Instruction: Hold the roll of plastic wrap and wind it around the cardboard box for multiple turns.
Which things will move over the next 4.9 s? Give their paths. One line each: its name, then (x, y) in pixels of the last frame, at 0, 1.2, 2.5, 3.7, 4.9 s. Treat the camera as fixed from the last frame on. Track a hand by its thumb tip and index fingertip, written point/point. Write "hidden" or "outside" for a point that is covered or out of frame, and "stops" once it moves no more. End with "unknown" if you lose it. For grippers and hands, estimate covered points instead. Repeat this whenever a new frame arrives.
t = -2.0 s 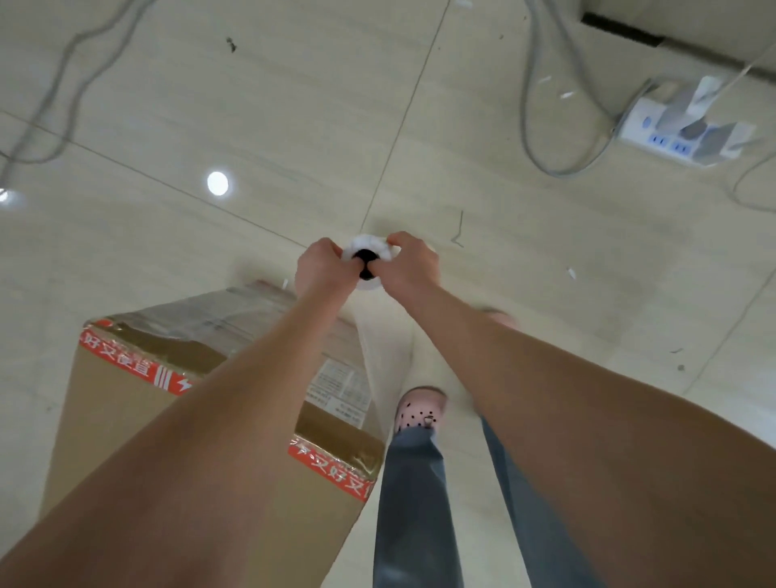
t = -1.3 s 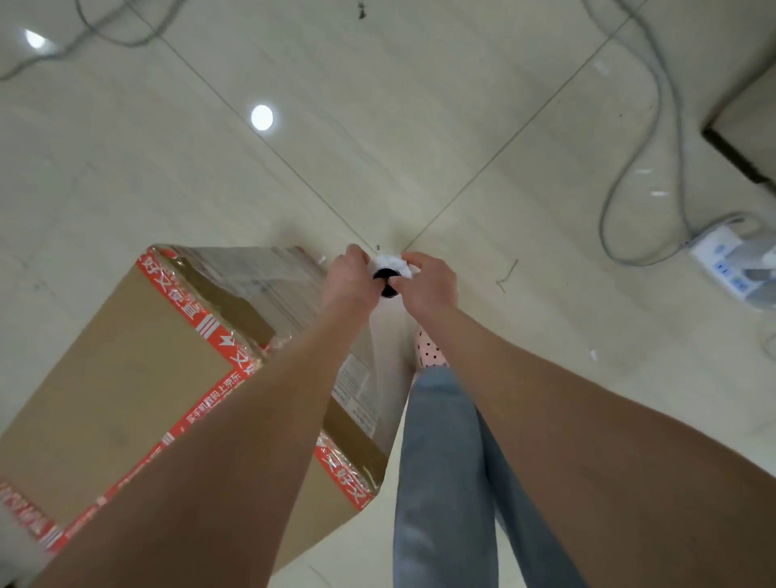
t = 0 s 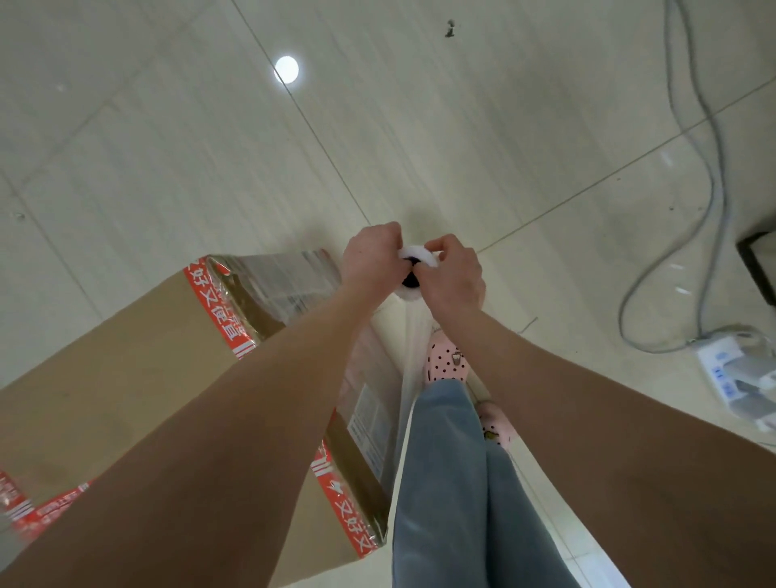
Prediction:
roll of clear plastic wrap: (413, 272) (341, 184) (275, 161) (181, 147) (133, 130)
left hand: (398, 255)/(394, 250) (331, 188)/(318, 198) (272, 161)/(243, 150) (175, 151)/(180, 168) (115, 128)/(102, 114)
right hand: (421, 262)/(427, 245) (343, 170)/(373, 163) (281, 148)/(281, 144) (182, 140)/(202, 125) (129, 124)/(138, 114)

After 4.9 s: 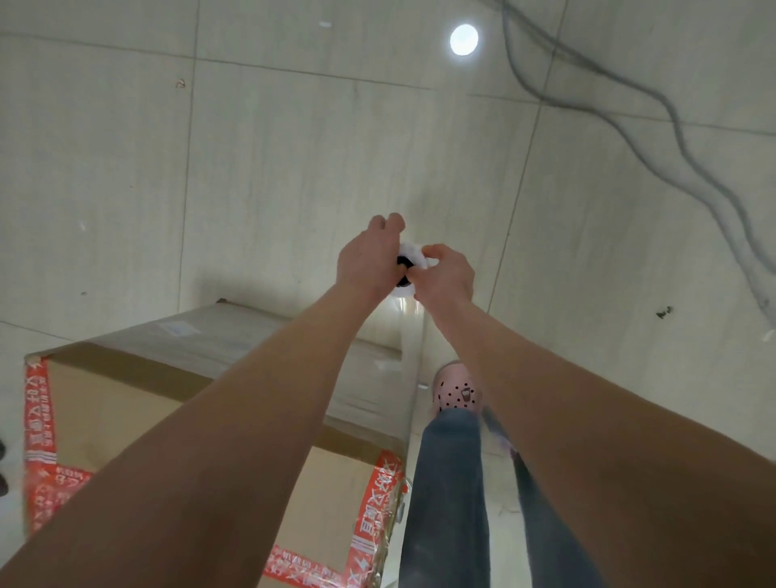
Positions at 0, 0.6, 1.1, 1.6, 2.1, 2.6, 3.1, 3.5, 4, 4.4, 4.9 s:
roll of clear plastic wrap: (409, 269) (374, 227) (319, 217) (305, 215) (233, 208) (221, 211) (170, 219) (168, 229) (127, 230) (101, 239) (78, 260)
left hand: (398, 260)/(394, 228) (359, 225)/(349, 225) (316, 217)/(294, 211) (281, 213)/(287, 204) (228, 218)/(227, 232) (198, 204)/(201, 195) (173, 227)/(175, 242) (162, 237)/(152, 223) (124, 241)/(118, 251) (98, 252)/(89, 251) (74, 273)/(68, 284)
right hand: (413, 267)/(421, 249) (379, 212)/(404, 196) (324, 208)/(334, 192) (301, 208)/(311, 193) (232, 205)/(251, 184) (220, 207)/(221, 195) (164, 208)/(166, 196) (162, 229)/(160, 219) (118, 222)/(128, 203) (96, 234)/(92, 221) (71, 250)/(72, 246)

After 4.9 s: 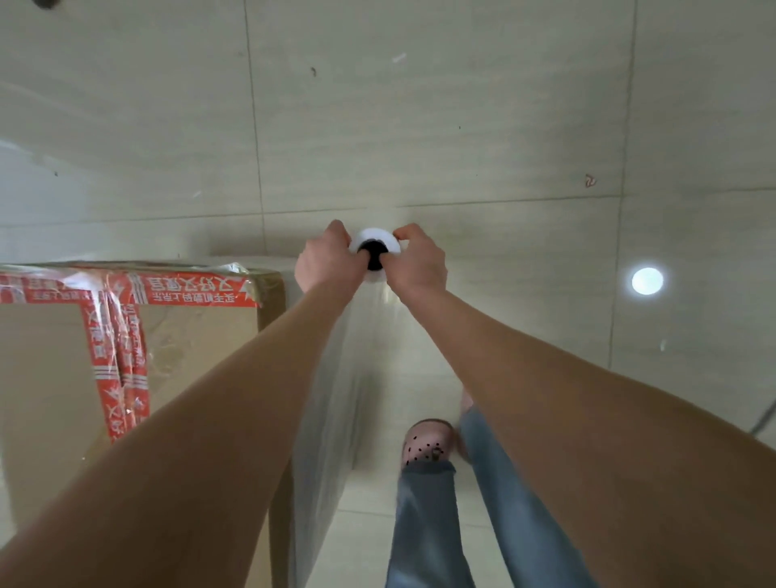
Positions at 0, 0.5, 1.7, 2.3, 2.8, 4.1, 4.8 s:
roll of clear plastic wrap: (375, 253) (369, 251) (325, 188) (274, 173) (261, 160) (204, 121) (178, 115)
left hand: (358, 248)/(344, 246) (353, 238)/(355, 219) (303, 180)/(313, 181) (263, 170)/(259, 173) (246, 155)/(238, 135) (185, 118)/(184, 114) (165, 122)/(154, 115)
right hand: (385, 253)/(389, 234) (368, 246)/(369, 231) (328, 183)/(347, 171) (271, 171)/(300, 157) (264, 147)/(273, 137) (202, 107)/(199, 97) (173, 109)/(164, 101)

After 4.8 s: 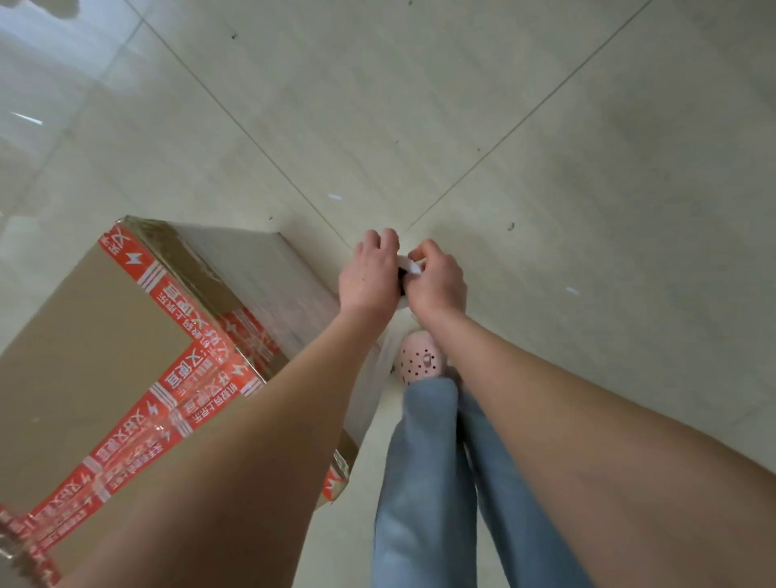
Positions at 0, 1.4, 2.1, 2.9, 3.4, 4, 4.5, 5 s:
roll of clear plastic wrap: (405, 278) (312, 190) (298, 176) (231, 148) (211, 150) (154, 141) (148, 133) (84, 163)
left hand: (391, 267)/(387, 248) (298, 192)/(290, 198) (283, 165)/(280, 156) (222, 151)/(206, 139) (195, 154)/(189, 143) (143, 144)/(132, 152) (123, 135)/(125, 133) (83, 177)/(69, 179)
right hand: (407, 273)/(408, 263) (319, 189)/(333, 176) (297, 170)/(297, 160) (231, 142)/(232, 133) (199, 142)/(218, 129) (156, 127)/(150, 120) (143, 133)/(154, 115) (78, 150)/(89, 141)

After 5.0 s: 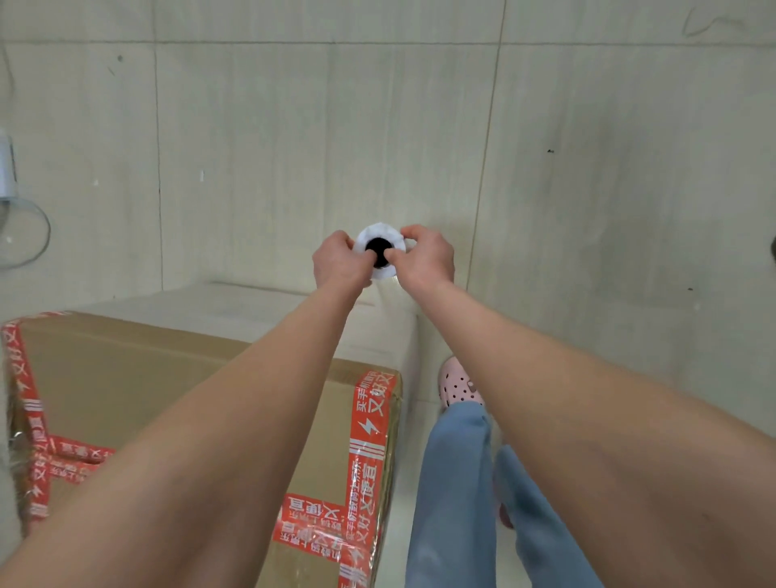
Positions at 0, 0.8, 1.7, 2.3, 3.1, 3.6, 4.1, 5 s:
roll of clear plastic wrap: (380, 251) (369, 238) (311, 216) (243, 211) (230, 201) (200, 199) (170, 193) (123, 238)
left hand: (365, 255)/(357, 255) (352, 230)/(348, 218) (296, 221)/(292, 200) (232, 221)/(228, 228) (208, 208)/(203, 207) (188, 202)/(171, 196) (148, 196)/(154, 195) (105, 247)/(101, 236)
right hand: (391, 247)/(399, 230) (369, 235)/(371, 215) (313, 211)/(312, 201) (244, 200)/(243, 184) (227, 201)/(239, 180) (202, 190)/(198, 180) (159, 181)/(158, 175) (114, 234)/(120, 229)

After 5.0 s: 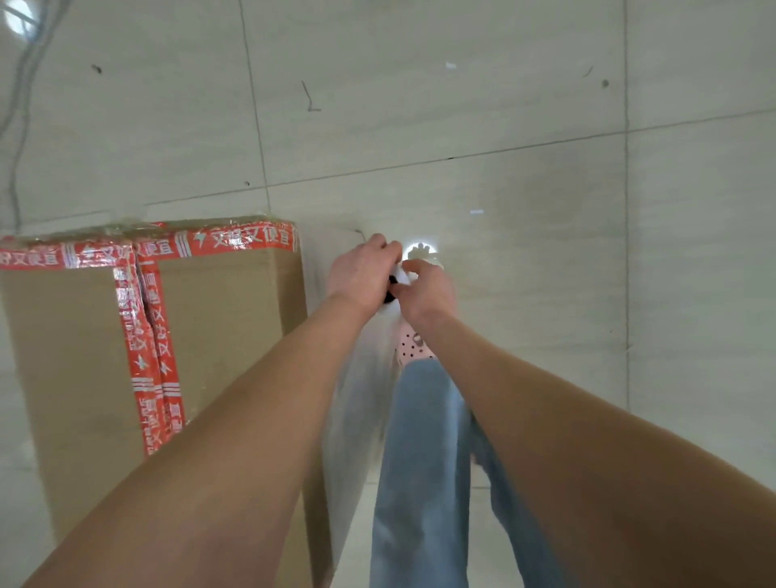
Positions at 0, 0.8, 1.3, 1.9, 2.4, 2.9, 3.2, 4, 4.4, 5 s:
roll of clear plastic wrap: (394, 285) (383, 214) (377, 191) (334, 152) (318, 139) (272, 135) (279, 119) (250, 83) (207, 85) (183, 72)
left hand: (380, 274)/(391, 254) (372, 213)/(352, 203) (356, 181)/(355, 176) (328, 146)/(316, 115) (297, 135)/(302, 140) (259, 134)/(262, 137) (257, 110)/(266, 104) (239, 88)/(236, 73) (189, 95)/(185, 94) (169, 75)/(167, 61)
right hand: (396, 281)/(402, 261) (394, 214)/(403, 197) (384, 187)/(401, 173) (346, 147)/(353, 137) (320, 138)/(340, 127) (275, 123)/(283, 106) (270, 109)/(290, 95) (246, 77)/(236, 68) (191, 64)/(223, 51) (176, 65)/(188, 61)

